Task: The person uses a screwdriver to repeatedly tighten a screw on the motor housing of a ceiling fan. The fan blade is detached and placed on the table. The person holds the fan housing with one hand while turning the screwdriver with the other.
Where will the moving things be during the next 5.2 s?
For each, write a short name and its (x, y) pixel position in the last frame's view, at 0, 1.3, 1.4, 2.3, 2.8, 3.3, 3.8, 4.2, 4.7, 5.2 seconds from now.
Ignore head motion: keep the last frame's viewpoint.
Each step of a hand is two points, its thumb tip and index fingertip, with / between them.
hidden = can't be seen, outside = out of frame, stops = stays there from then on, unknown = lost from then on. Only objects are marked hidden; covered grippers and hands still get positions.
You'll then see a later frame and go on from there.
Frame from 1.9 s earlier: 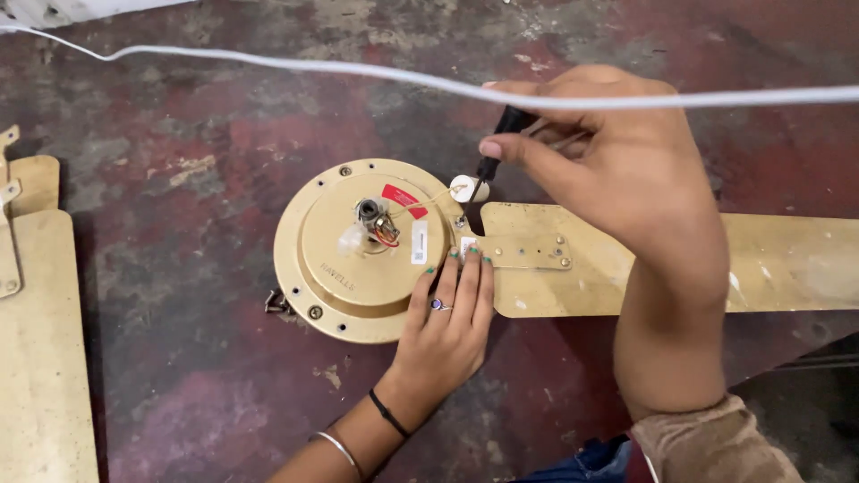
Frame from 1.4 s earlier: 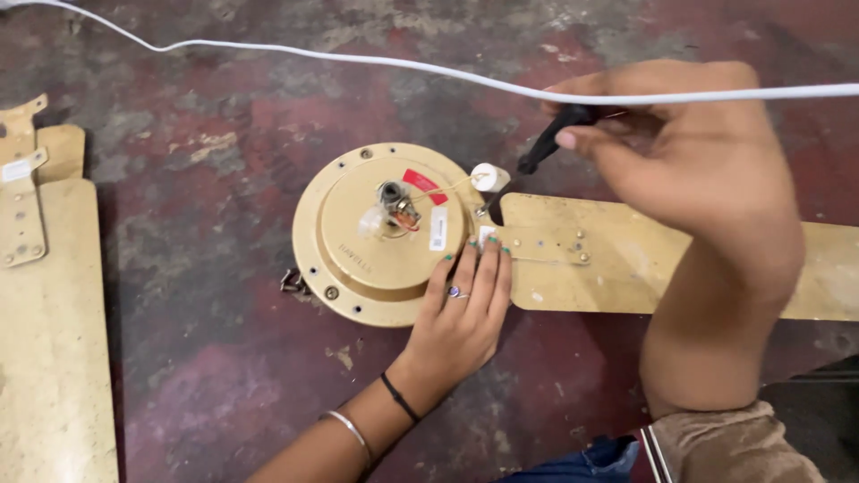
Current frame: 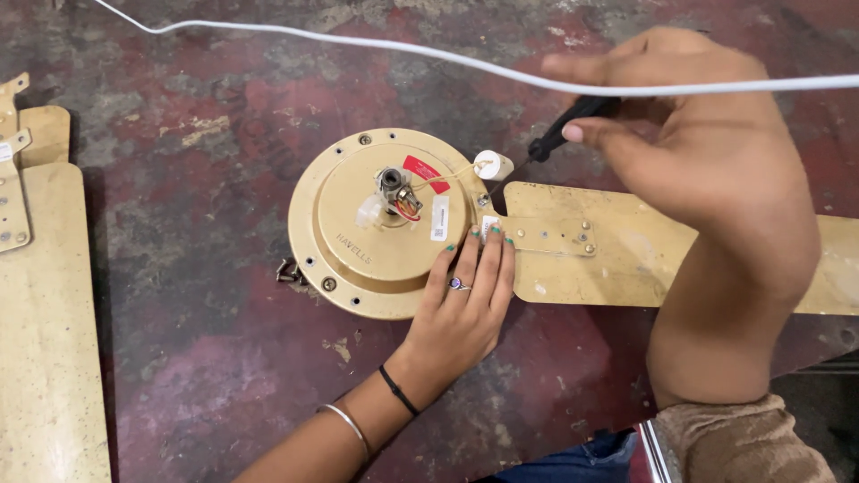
black-handled screwdriver: (552, 140) (532, 138) (534, 143) (535, 136) (542, 137) (548, 148) (569, 129) (583, 123) (571, 121) (580, 108)
left hand: (495, 287)/(500, 238) (493, 286)/(497, 240) (494, 285)/(499, 238) (495, 285)/(500, 237) (509, 297)/(559, 270) (532, 358)/(491, 369) (540, 223)/(517, 205) (513, 182)/(528, 135) (528, 186)/(530, 140) (508, 221)/(519, 153)
right hand: (577, 129)/(574, 93) (571, 113)/(557, 77) (602, 125)/(573, 80) (583, 111)/(554, 70) (564, 113)/(572, 60) (572, 162)/(563, 115) (612, 126)/(590, 80) (587, 156)/(568, 94) (590, 110)/(562, 76) (573, 120)/(582, 100)

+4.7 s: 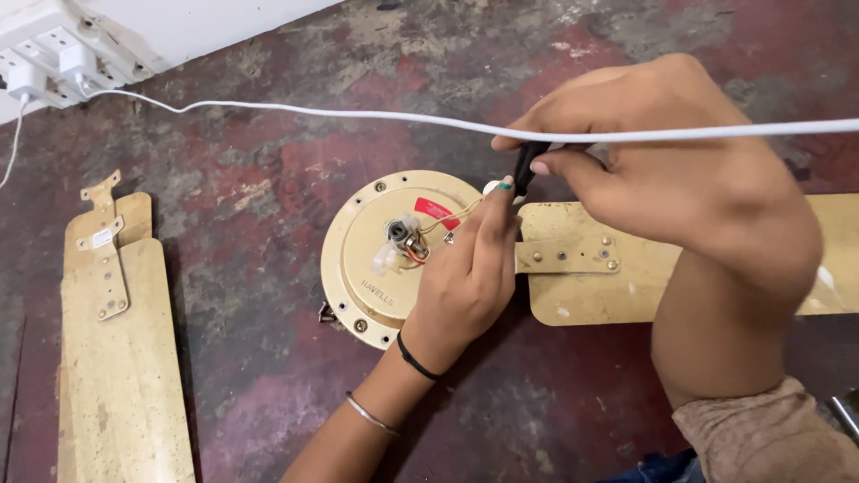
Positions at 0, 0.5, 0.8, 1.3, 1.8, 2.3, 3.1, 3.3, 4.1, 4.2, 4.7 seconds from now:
black-handled screwdriver: (525, 168) (540, 148) (538, 168) (515, 198) (523, 193) (540, 181) (533, 207) (537, 198) (531, 195) (534, 193) (547, 180)
left hand: (513, 221)/(499, 182) (508, 251)/(506, 186) (504, 254)/(509, 186) (518, 243)/(501, 188) (514, 242)/(497, 201) (498, 251)/(501, 217) (506, 244)/(505, 205) (495, 251)/(505, 207) (519, 250)/(503, 209) (518, 251)/(504, 209) (521, 254)/(510, 212)
right hand: (545, 153)/(506, 128) (533, 163)/(542, 140) (543, 160)/(548, 123) (543, 181)/(506, 166) (506, 199)/(536, 166) (508, 203)/(561, 162) (514, 185)/(603, 175) (558, 207)/(551, 163) (514, 142)/(595, 159) (524, 159)/(579, 142) (575, 173)/(567, 143)

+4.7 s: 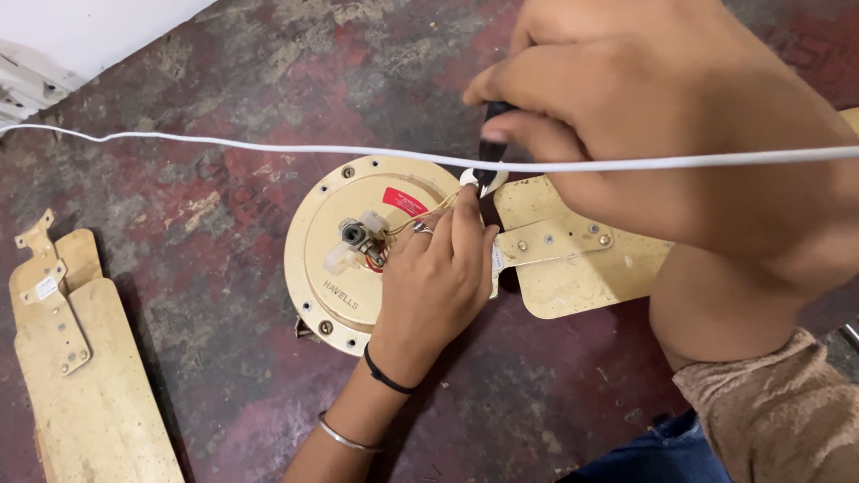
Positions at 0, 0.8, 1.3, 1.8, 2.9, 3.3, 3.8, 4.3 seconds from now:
black-handled screwdriver: (490, 152) (479, 198) (472, 136) (478, 179) (536, 162) (489, 171) (475, 167) (474, 164)
left hand: (491, 228)/(469, 184) (471, 226)/(469, 198) (486, 215)/(469, 200) (476, 229)/(475, 189) (486, 220)/(490, 161) (486, 219)/(487, 157) (484, 220)/(483, 160) (483, 220)/(480, 164)
right hand: (521, 138)/(506, 102) (556, 199)/(482, 177) (438, 174)/(535, 132) (485, 158)/(476, 124) (526, 142)/(587, 106) (462, 166)/(469, 111) (502, 163)/(450, 147) (505, 142)/(463, 135)

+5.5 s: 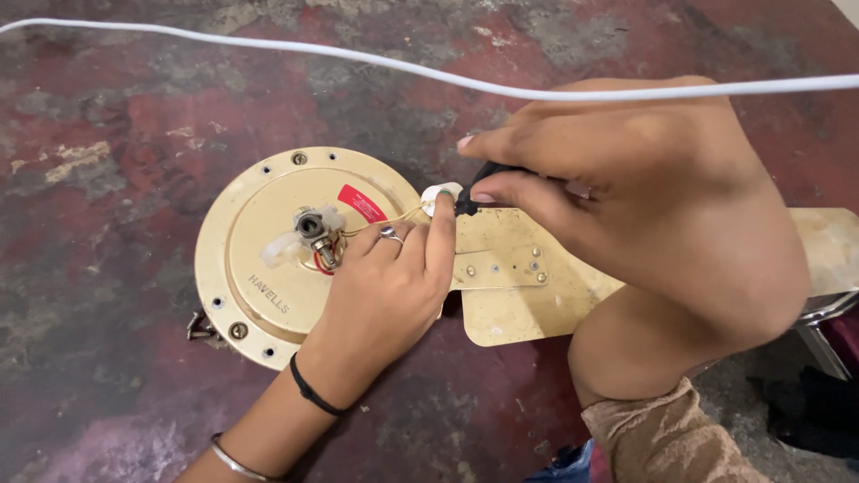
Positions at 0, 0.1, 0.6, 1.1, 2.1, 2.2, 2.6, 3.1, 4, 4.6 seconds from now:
black-handled screwdriver: (475, 192) (474, 192) (473, 192) (465, 214) (466, 222) (466, 223) (458, 210) (455, 212) (476, 195) (451, 196)
left hand: (430, 250)/(443, 193) (430, 252)/(443, 194) (431, 254)/(441, 195) (427, 255)/(439, 199) (447, 251)/(447, 212) (446, 244)/(447, 210) (450, 233)/(445, 208) (445, 236)/(446, 194) (479, 340)/(448, 283) (479, 338)/(447, 282)
right hand: (480, 198)/(486, 150) (481, 203)/(482, 152) (489, 195)/(486, 148) (544, 207)/(475, 193) (563, 239)/(484, 253) (554, 226)/(488, 206) (497, 240)/(487, 178) (557, 214)/(497, 189) (577, 142)/(544, 153) (525, 183)/(499, 165)

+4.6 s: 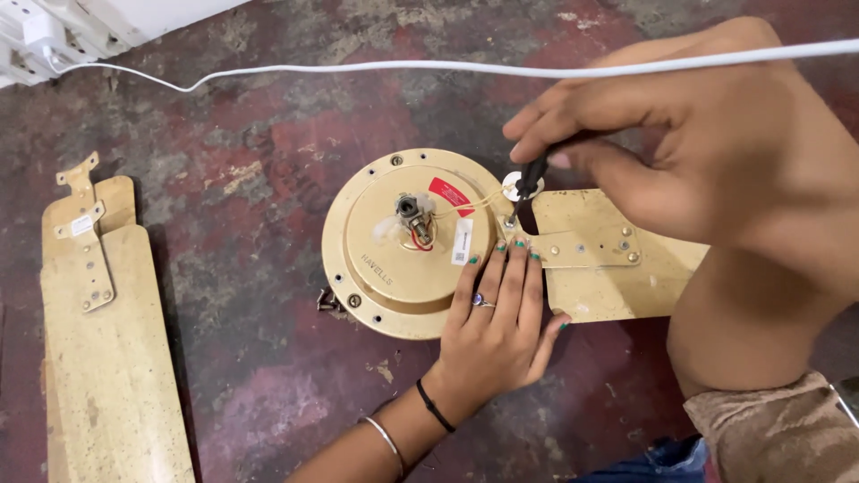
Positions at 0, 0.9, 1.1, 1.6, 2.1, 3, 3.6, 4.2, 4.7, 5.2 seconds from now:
black-handled screwdriver: (530, 176) (524, 167) (526, 153) (533, 151) (559, 210) (662, 421) (629, 345) (605, 146) (590, 154) (575, 154)
left hand: (561, 312)/(528, 257) (561, 314)/(526, 257) (559, 314)/(525, 258) (559, 314)/(525, 258) (559, 314)/(525, 257) (605, 370)/(612, 358) (583, 351)/(583, 312) (572, 325)/(545, 256) stops
right hand: (566, 156)/(537, 141) (548, 155)/(545, 114) (573, 130)/(528, 107) (571, 134)/(537, 93) (614, 155)/(546, 130) (683, 144)/(644, 105) (653, 370)/(665, 322) (629, 130)/(632, 78) (587, 161)/(596, 112) (577, 170)/(585, 113)

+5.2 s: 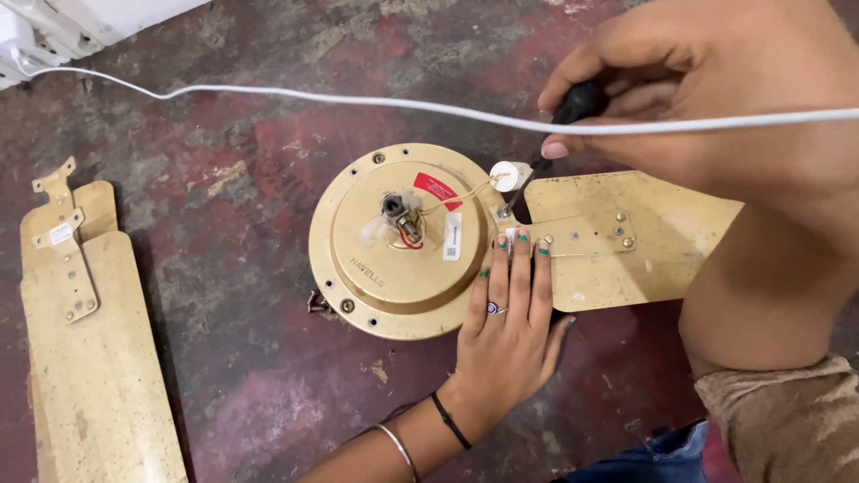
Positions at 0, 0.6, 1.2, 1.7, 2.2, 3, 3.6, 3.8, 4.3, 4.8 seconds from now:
black-handled screwdriver: (554, 138) (549, 139) (539, 131) (551, 135) (554, 137) (554, 136) (554, 134) (537, 139) (484, 175) (514, 153)
right hand: (555, 155)/(562, 95) (558, 117)/(554, 69) (545, 104)/(530, 83) (591, 107)/(573, 94) (586, 112)/(574, 95) (577, 114)/(569, 104) (595, 115)/(558, 102) (560, 138)/(547, 113) (513, 207)/(485, 152) (539, 181)/(516, 157)

